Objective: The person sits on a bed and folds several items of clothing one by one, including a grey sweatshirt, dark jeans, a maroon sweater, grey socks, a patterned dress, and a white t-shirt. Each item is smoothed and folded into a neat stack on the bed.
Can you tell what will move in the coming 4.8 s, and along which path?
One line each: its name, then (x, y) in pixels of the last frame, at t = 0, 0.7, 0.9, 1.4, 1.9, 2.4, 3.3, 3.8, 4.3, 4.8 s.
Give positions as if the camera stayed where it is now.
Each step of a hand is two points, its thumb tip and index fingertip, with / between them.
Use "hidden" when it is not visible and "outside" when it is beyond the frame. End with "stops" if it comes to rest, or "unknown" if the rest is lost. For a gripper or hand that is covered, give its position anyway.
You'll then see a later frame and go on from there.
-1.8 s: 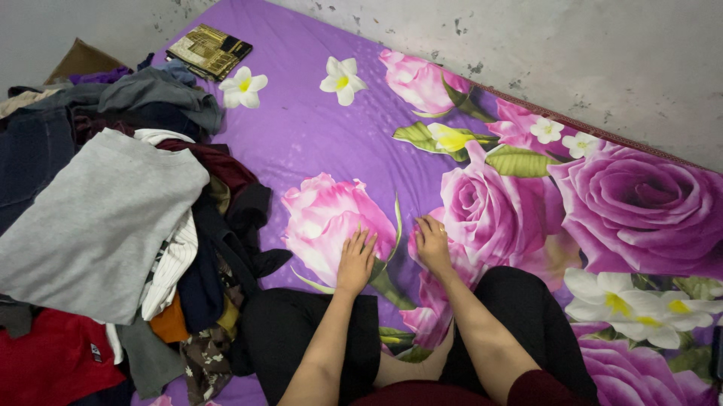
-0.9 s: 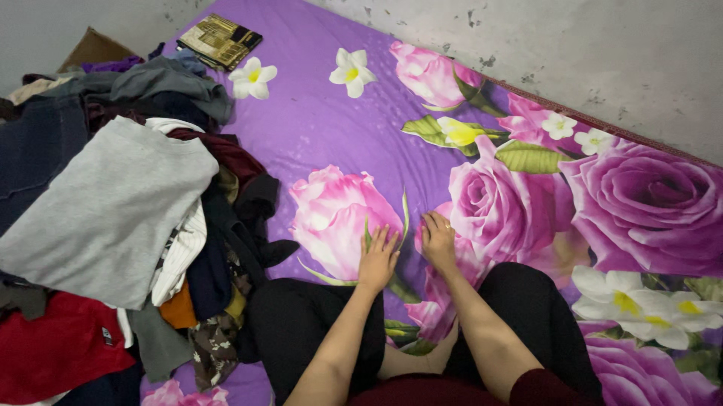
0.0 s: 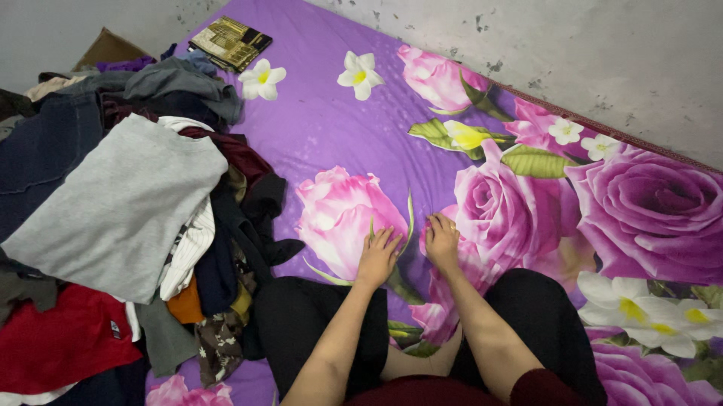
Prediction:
light grey sweatshirt: (120, 208) (120, 208) (120, 208) (124, 235) (244, 174) (474, 194) (568, 207) (581, 193) outside (475, 183)
left hand: (396, 253)/(400, 235) (262, 172)/(259, 164) (182, 141)/(169, 128) (170, 152)/(153, 148) (265, 88)/(256, 83) (419, 143)/(418, 123) (409, 73)/(415, 61) (434, 57)/(424, 45) (668, 17)/(674, 19) (385, 99)/(384, 86)
right hand: (427, 229)/(429, 218) (352, 189)/(350, 184) (295, 179)/(295, 171) (232, 179)/(234, 171) (381, 108)/(389, 93) (639, 109)/(652, 110) outside outside outside (403, 241)/(400, 228)

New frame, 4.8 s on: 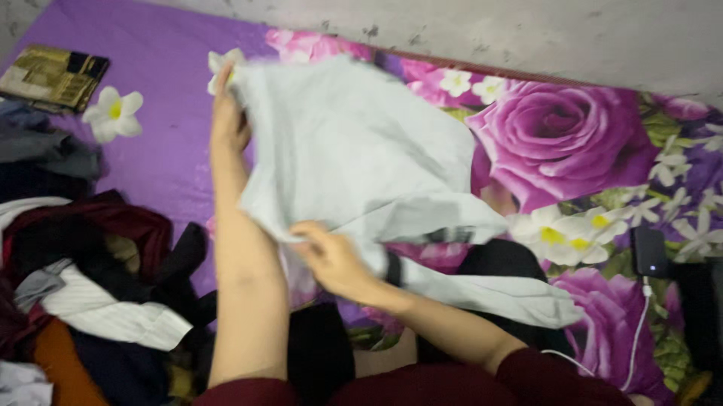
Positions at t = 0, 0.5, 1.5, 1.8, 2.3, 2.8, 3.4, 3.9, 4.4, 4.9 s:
light grey sweatshirt: (356, 164) (331, 182) (345, 189) (343, 176) (334, 178) (333, 181) (339, 169) stops
left hand: (240, 93)/(234, 78) (231, 150)/(230, 139) (266, 128)/(257, 125) (253, 124)/(248, 120) (327, 255)/(305, 244) (326, 303)/(333, 282) (240, 173)/(224, 170) (228, 223)/(218, 220) (225, 232)/(219, 233) (214, 241)/(209, 237)
right hand: (304, 247)/(298, 233) (427, 137)/(424, 124) (420, 136)/(426, 127) (424, 110)/(434, 96) (416, 198)/(423, 181) (450, 218)/(450, 206) (449, 171)/(459, 165) (458, 171)/(465, 171) (459, 165)/(466, 173) (412, 168)/(423, 162)

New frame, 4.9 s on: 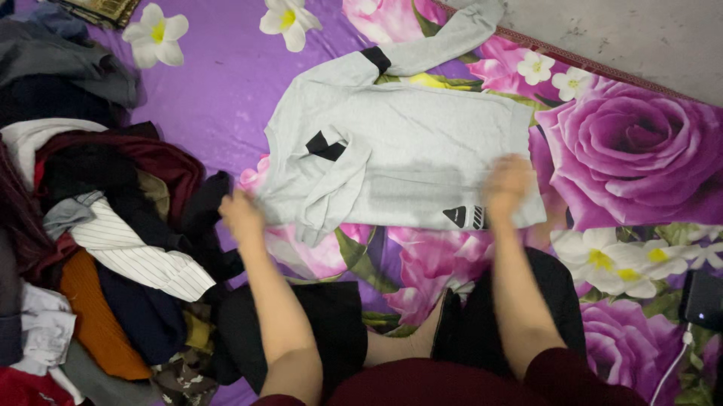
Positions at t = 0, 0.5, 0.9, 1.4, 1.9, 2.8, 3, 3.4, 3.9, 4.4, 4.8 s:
light grey sweatshirt: (401, 156) (401, 161) (397, 158) (401, 159) (400, 162) (402, 159) (403, 160) (393, 178) (395, 181) (402, 178) (402, 187)
left hand: (258, 197)/(253, 192) (309, 168)/(318, 168) (296, 154)/(308, 155) (294, 168)/(304, 169) (293, 187)/(296, 194) (316, 157)/(312, 144) (318, 114)/(318, 103) (324, 95)/(319, 81) (304, 140)/(301, 126) (289, 164)/(293, 160) (346, 122)/(341, 111)
right hand: (481, 166)/(493, 162) (352, 163)/(356, 169) (413, 132)/(411, 127) (464, 188)/(468, 172) (504, 178)/(506, 170) (487, 161)/(492, 152) (488, 131)/(488, 116) (481, 122)/(477, 109) (503, 147)/(499, 135) (500, 169)/(496, 159) (456, 91)/(461, 81)

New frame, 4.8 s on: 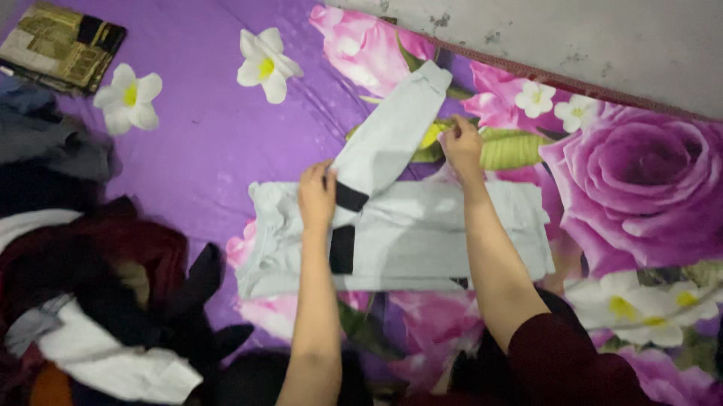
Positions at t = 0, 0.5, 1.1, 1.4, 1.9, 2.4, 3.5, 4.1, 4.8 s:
light grey sweatshirt: (398, 235) (388, 240) (401, 228) (399, 231) (401, 228) (395, 229) (393, 229) (340, 227) (329, 230)
left hand: (333, 173)/(328, 161) (358, 176)/(327, 147) (315, 235)/(322, 229) (310, 242)/(309, 241) (317, 229)/(309, 219) (336, 220)/(342, 203) (457, 237)/(454, 214) (295, 218)/(275, 203) (277, 231)/(267, 230)
right hand: (449, 128)/(453, 116) (424, 99)/(421, 92) (421, 263)/(406, 227) (378, 330)/(362, 284) (543, 216)/(538, 193) (516, 218)/(542, 207) (513, 215)/(539, 194) (299, 274)/(283, 255) (358, 240)/(354, 214)

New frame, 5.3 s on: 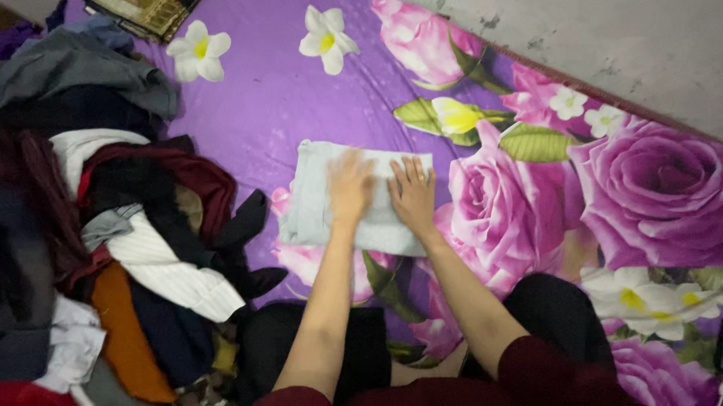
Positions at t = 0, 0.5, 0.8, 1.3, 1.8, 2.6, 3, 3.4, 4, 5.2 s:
light grey sweatshirt: (359, 200) (353, 200) (351, 195) (344, 213) (387, 215) (602, 147) (580, 143) (589, 146) (572, 151) (572, 151)
left hand: (353, 171)/(345, 155) (309, 175)/(298, 158) (323, 185)/(321, 181) (295, 203)/(318, 186) (335, 208)/(350, 200) (559, 130)/(571, 135) (544, 162)/(540, 152) (566, 168)/(575, 140) (500, 190)/(498, 170) (225, 239)/(212, 232)
right hand: (391, 182)/(396, 162) (414, 200)/(422, 192) (392, 204)/(399, 183) (399, 219)/(390, 208) (458, 198)/(427, 190) (657, 170)/(670, 141) (615, 179)/(628, 169) (614, 167)/(624, 159) (562, 187)/(579, 174) (415, 184)/(415, 169)

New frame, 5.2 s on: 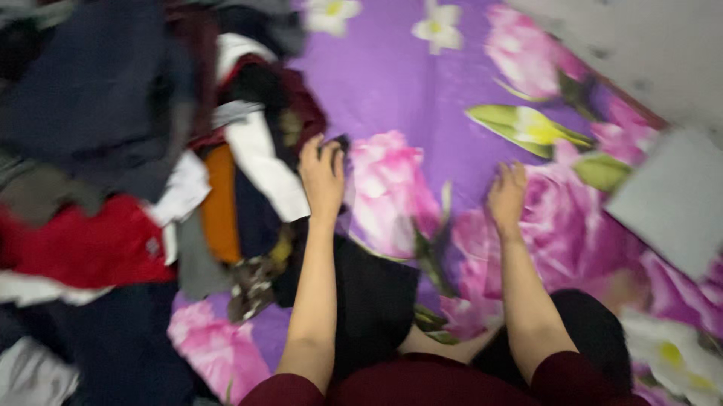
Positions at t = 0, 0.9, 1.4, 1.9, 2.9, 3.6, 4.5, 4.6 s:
dark blue jeans: (99, 101) (89, 89) (233, 107) (381, 106) (472, 208) (450, 200) (520, 191) (509, 212)
left hand: (337, 157)/(330, 148) (106, 119)/(51, 123) (258, 84)/(242, 76) outside (299, 119)/(290, 113) (326, 115)/(313, 117) (305, 123)/(316, 112) (317, 147)/(323, 143)
right hand: (498, 178)/(502, 165) (293, 153)/(290, 148) (328, 135)/(325, 110) (564, 195)/(572, 171) (679, 310)/(675, 305) (575, 276)/(595, 273) unknown

